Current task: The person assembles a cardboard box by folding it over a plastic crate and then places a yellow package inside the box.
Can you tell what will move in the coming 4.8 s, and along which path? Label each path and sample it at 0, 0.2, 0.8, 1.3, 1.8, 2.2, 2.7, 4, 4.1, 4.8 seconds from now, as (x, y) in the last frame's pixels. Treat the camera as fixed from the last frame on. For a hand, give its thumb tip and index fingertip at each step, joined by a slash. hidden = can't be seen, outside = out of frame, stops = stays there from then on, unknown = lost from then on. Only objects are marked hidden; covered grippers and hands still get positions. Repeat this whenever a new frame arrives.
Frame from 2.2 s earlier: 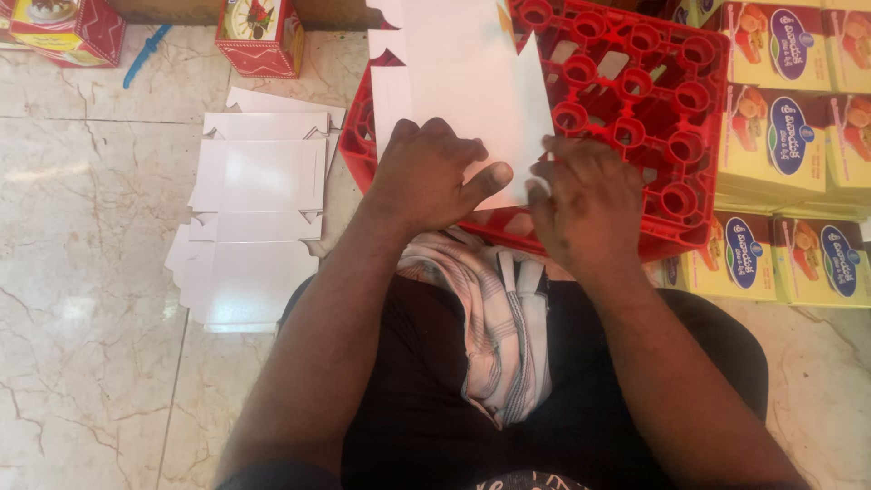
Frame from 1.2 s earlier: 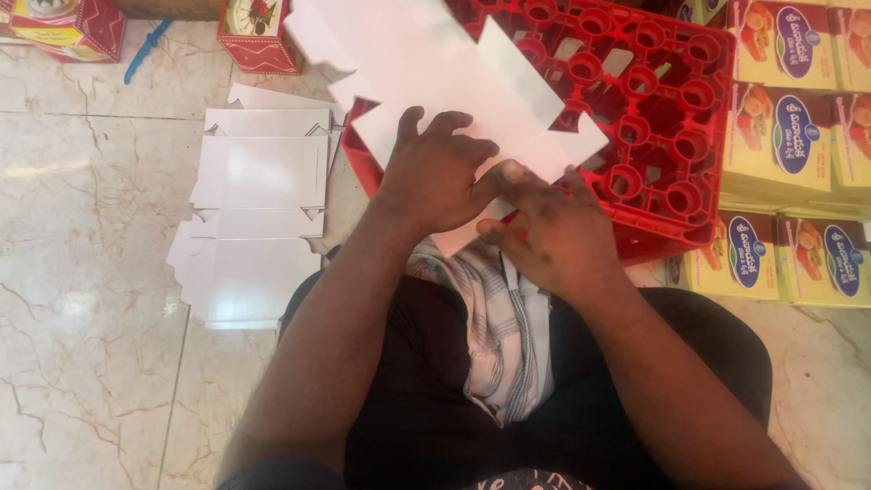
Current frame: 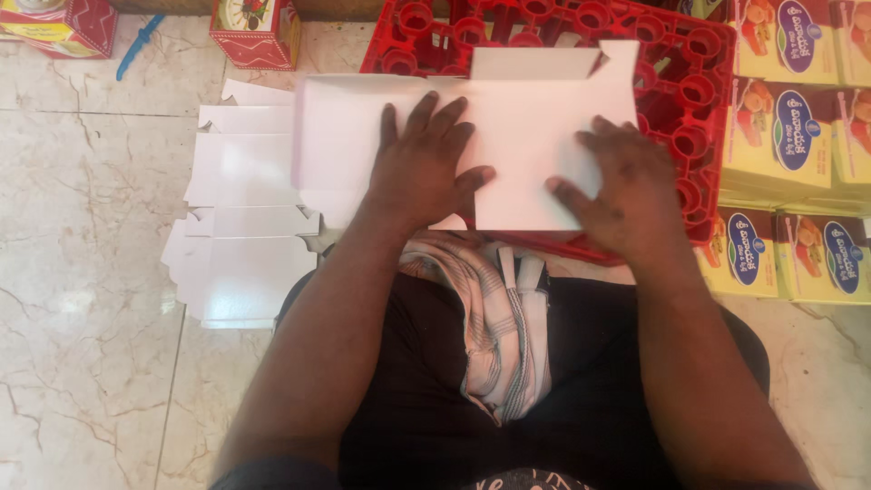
foldable white, red and yellow cardboard box: (470, 147) (495, 152) (613, 133) (614, 133) (618, 132) (616, 135) (630, 139) (637, 136) (638, 133) (564, 86)
left hand: (488, 175)/(464, 126) (500, 179)/(486, 136) (470, 199)/(474, 162) (490, 184)/(479, 169) (482, 163)/(495, 122) (496, 153)/(479, 104) (466, 156)/(440, 98) (562, 240)/(542, 146) (575, 230)/(556, 135) (522, 203)/(495, 108)
right hand: (552, 187)/(585, 135) (500, 255)/(513, 170) (570, 228)/(596, 149) (541, 177)/(542, 170) (500, 218)/(523, 141) (488, 230)/(511, 148) (520, 226)/(542, 149) (531, 232)/(546, 149) (527, 229)/(549, 143) (508, 212)/(510, 109)

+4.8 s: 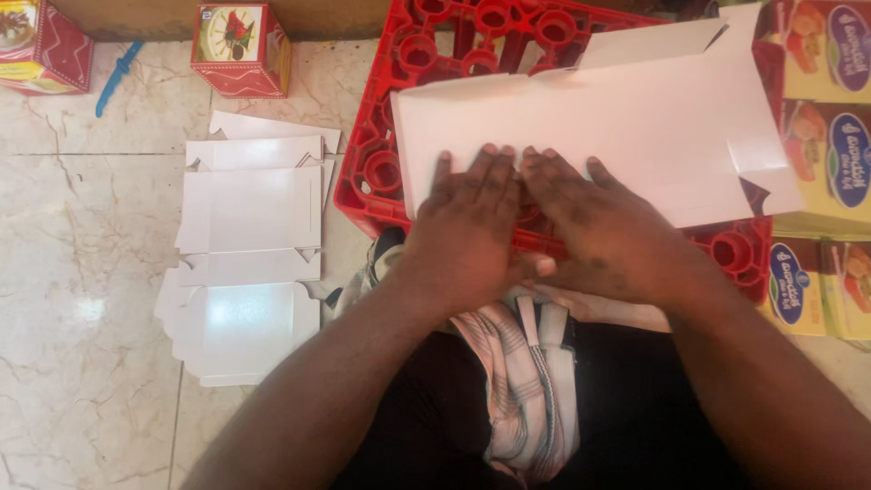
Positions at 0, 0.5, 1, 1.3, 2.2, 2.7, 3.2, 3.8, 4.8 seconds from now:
foldable white, red and yellow cardboard box: (592, 140) (609, 147) (606, 168) (597, 156) (586, 152) (596, 148) (584, 152) (578, 155) (555, 151)
left hand: (552, 267)/(516, 164) (544, 283)/(540, 194) (541, 267)/(525, 218) (572, 303)/(542, 197) (562, 290)/(546, 217) (562, 288)/(569, 205) (561, 271)/(545, 213) (562, 290)/(549, 211) (542, 281)/(549, 199)
right hand: (535, 272)/(532, 162) (584, 268)/(576, 199) (574, 213)/(588, 167) (571, 207)/(577, 188) (575, 208)/(583, 155) (590, 223)/(593, 155) (648, 237)/(648, 218) (608, 229)/(618, 212) (594, 278)/(627, 196)

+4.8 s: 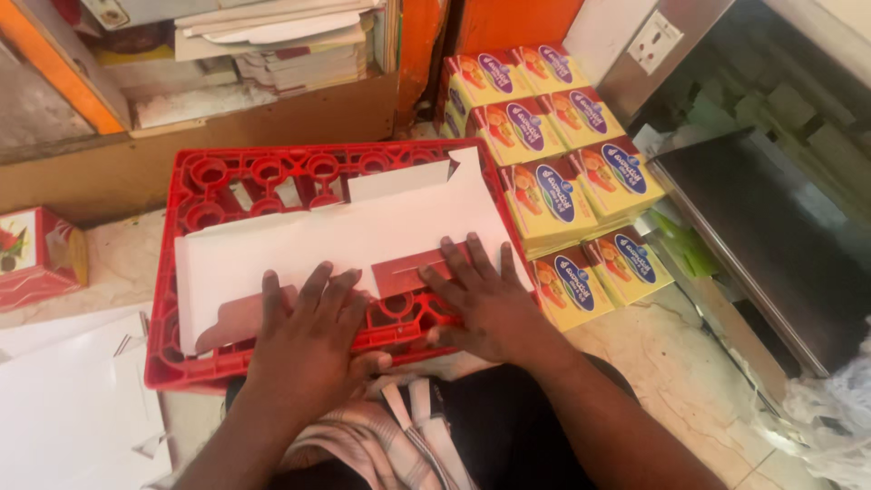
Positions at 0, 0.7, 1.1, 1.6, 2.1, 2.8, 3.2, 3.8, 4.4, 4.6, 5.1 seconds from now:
foldable white, red and yellow cardboard box: (354, 252) (303, 245) (295, 254) (315, 253) (306, 245) (302, 249) (296, 248) (310, 244) (305, 252) (298, 300) (308, 312)
left hand: (385, 361)/(364, 290) (385, 361)/(362, 269) (367, 350)/(354, 286) (400, 348)/(372, 280) (410, 349)/(372, 281) (412, 349)/(387, 286) (408, 349)/(384, 286) (386, 329)/(372, 281) (228, 273)/(178, 267) (205, 275)/(166, 266) (242, 272)/(159, 239)
right hand: (430, 339)/(425, 266) (389, 365)/(381, 262) (390, 376)/(390, 272) (409, 366)/(410, 262) (413, 350)/(404, 263) (464, 300)/(453, 282) (444, 271)/(444, 250) (441, 276)/(453, 279) (407, 367)/(428, 335) (393, 464)/(397, 418) (358, 403)/(337, 381)

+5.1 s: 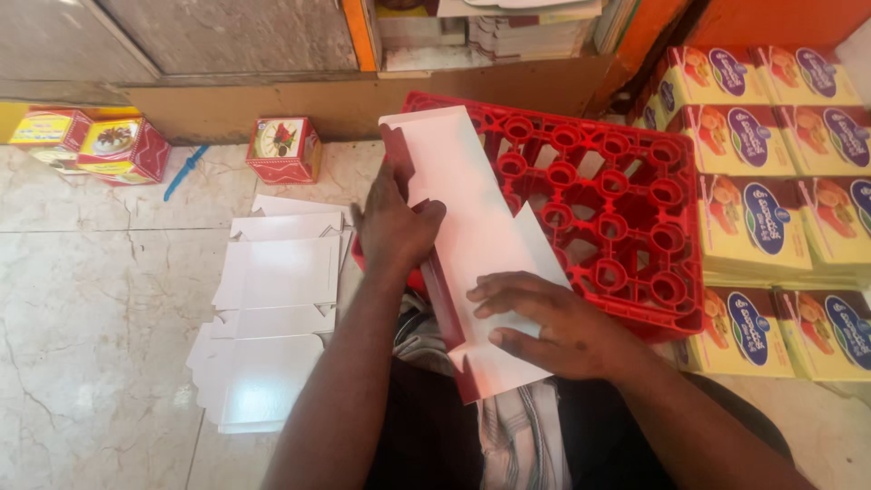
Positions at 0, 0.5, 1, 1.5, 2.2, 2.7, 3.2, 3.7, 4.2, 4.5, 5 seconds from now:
foldable white, red and yellow cardboard box: (476, 252) (495, 241) (527, 202) (559, 221) (682, 221) (634, 246) (668, 212) (535, 280) (510, 297) (511, 293) (409, 382)
left hand: (432, 204)/(386, 159) (458, 192)/(426, 159) (509, 235)/(499, 199) (565, 315)/(555, 238) (544, 292)/(557, 255) (580, 296)/(552, 251) (567, 268)/(572, 237) (524, 257)/(558, 261) (485, 212)/(461, 189) (478, 231)/(425, 169) (369, 322)/(328, 307)
right hand: (498, 339)/(486, 315) (491, 255)/(499, 218) (497, 260)/(523, 181) (552, 246)/(582, 217) (708, 174)/(749, 152) (707, 197)/(716, 176) (737, 170)/(752, 160) (554, 268)/(548, 259) (515, 280)/(514, 270) (529, 258)/(529, 247) (311, 327)/(312, 315)

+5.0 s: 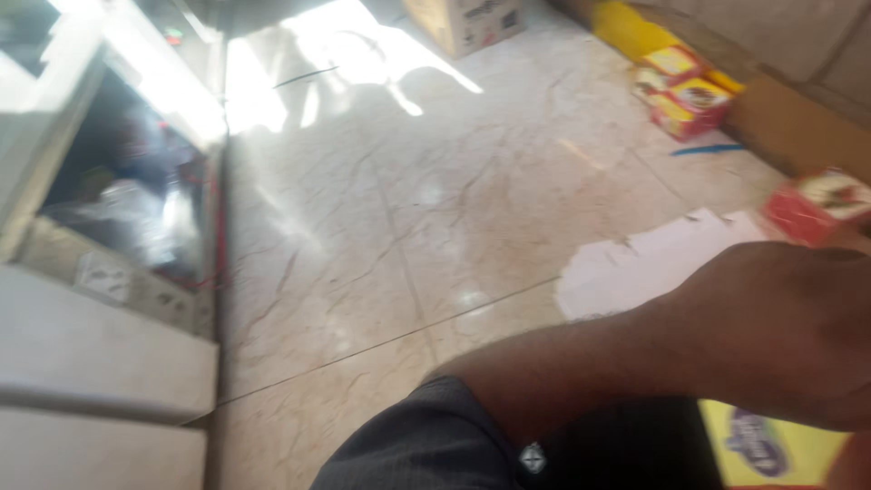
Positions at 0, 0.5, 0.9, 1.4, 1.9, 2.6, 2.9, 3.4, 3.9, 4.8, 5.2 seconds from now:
foldable white, red and yellow cardboard box: (776, 449) (627, 16) (641, 147) outside outside outside outside outside outside outside outside
left hand: outside (752, 313)/(746, 278) (760, 335)/(730, 300) outside outside outside outside outside outside outside outside
right hand: (718, 311)/(725, 305) (529, 258)/(535, 251) (548, 278)/(554, 270) (709, 323)/(721, 313) outside outside outside outside outside outside outside

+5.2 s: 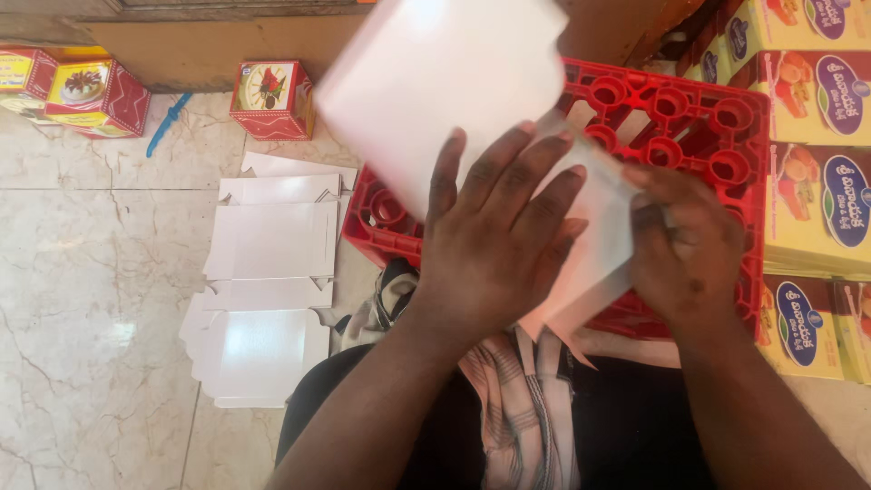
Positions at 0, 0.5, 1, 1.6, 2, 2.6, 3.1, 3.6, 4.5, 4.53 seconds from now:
foldable white, red and yellow cardboard box: (510, 170) (547, 129) (646, 113) (666, 114) (659, 122) (661, 122) (666, 133) (647, 110) (643, 152) (650, 156)
left hand: (575, 225)/(570, 175) (569, 248)/(588, 182) (585, 274)/(580, 171) (533, 199)/(527, 194) (549, 217)/(550, 189) (547, 228)/(559, 190) (545, 227)/(550, 191) (568, 219)/(544, 166) (520, 187)/(518, 161) (522, 191)/(518, 157)
right hand: (642, 199)/(633, 176) (655, 223)/(639, 193) (650, 184)/(663, 136) (669, 173)/(660, 145) (630, 192)/(639, 156) (606, 207)/(660, 160) (608, 219)/(672, 169) (659, 192)/(712, 114) (684, 177)/(685, 144) (687, 178)/(683, 145)

